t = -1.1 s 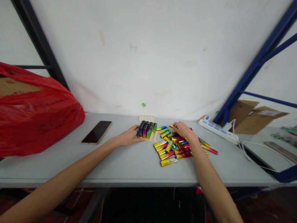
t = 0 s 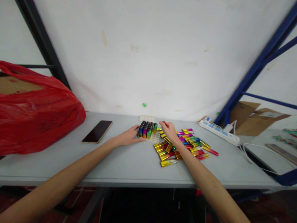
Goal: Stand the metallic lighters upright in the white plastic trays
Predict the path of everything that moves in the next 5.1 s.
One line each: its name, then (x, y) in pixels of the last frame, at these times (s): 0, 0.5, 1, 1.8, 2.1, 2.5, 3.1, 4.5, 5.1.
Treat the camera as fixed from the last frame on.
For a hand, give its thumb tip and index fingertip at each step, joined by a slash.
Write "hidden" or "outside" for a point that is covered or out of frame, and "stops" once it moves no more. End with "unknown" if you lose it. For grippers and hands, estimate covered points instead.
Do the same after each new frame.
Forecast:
red and gold lighter: (166, 124) (162, 124) (156, 130) stops
blue and gold lighter: (161, 129) (161, 129) (161, 129) (161, 129) (161, 129) (161, 129) (165, 123) (167, 123) (162, 123)
right hand: (159, 120)/(165, 129) (157, 122)/(159, 128) (154, 128)/(158, 133) (152, 130)/(155, 132) (153, 132)/(159, 135) (166, 128)/(164, 124) (164, 124)/(164, 125) (160, 120)/(166, 128) (157, 123)/(162, 130)

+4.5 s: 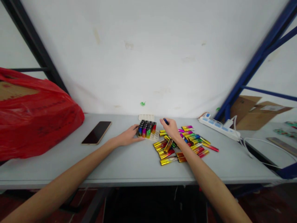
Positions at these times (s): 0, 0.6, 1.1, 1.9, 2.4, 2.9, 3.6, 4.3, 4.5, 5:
blue and gold lighter: (166, 121) (161, 122) (155, 127) (154, 129) (154, 129) (154, 129) (154, 129) hidden hidden hidden
green and gold lighter: hidden hidden hidden (166, 127) (170, 119) (163, 120) (163, 123) (155, 130) stops
right hand: (159, 118)/(165, 126) (156, 122)/(162, 128) (151, 131)/(158, 134) (168, 128)/(168, 128) (167, 113)/(168, 117) (157, 119)/(160, 126) (156, 122)/(162, 128) (150, 130)/(160, 134) (150, 130)/(159, 135) (150, 133)/(157, 136)

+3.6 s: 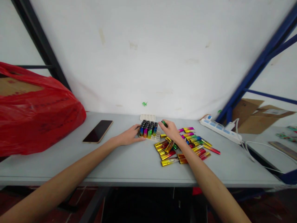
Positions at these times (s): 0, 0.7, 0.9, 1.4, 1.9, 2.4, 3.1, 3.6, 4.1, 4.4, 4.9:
green and gold lighter: (164, 123) (156, 130) stops
purple and gold lighter: hidden hidden hidden hidden hidden (179, 130) (177, 122) (175, 122) (172, 121) (169, 121) (167, 122)
right hand: (158, 122)/(163, 128) (152, 130)/(162, 134) (151, 130)/(160, 135) (151, 133)/(159, 136) (163, 121)/(166, 129) (181, 132)/(177, 131) (175, 122)/(175, 123) (171, 122)/(173, 125) (170, 117)/(168, 122) (165, 118)/(164, 121) (160, 119)/(165, 129)

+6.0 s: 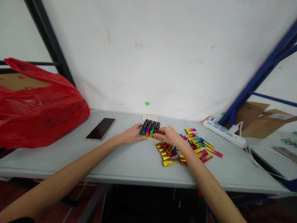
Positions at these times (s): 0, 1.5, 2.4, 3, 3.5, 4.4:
silver and gold lighter: hidden (168, 126) (171, 122) (164, 124) (162, 127) (162, 128)
green and gold lighter: hidden (167, 135) (167, 135) hidden hidden (169, 129)
right hand: (151, 134)/(160, 138) (167, 125)/(168, 126) (165, 119)/(171, 128) (160, 121)/(162, 127) (161, 127)/(163, 130) (169, 131)/(167, 130)

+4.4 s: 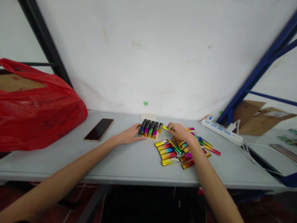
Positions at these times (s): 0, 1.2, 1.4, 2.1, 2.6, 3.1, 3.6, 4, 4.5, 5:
green and gold lighter: (168, 129) (171, 122) (169, 121) (161, 129) stops
red and gold lighter: (164, 146) (164, 146) (164, 146) (164, 146) (164, 146) (163, 145) (160, 135) (166, 127) (167, 123) (165, 125)
right hand: (168, 131)/(166, 129) (165, 119)/(168, 127) (163, 118)/(166, 126) (157, 128)/(163, 134) (166, 136)/(168, 136) (170, 147)/(168, 143) (163, 133)/(164, 131) (163, 122)/(161, 122) (159, 121)/(164, 127) (158, 124)/(165, 130)

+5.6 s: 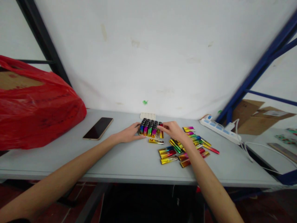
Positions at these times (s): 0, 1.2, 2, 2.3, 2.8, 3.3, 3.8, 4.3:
silver and gold lighter: (156, 141) (155, 141) (163, 131) (167, 126) (164, 124) (165, 123) (164, 124) (164, 121)
right hand: (156, 126)/(164, 133) (159, 147)/(161, 143) (159, 130)/(158, 128) (162, 121)/(159, 124) (155, 121)/(164, 130) (157, 122)/(166, 129) (155, 123)/(164, 130) (156, 121)/(162, 127)

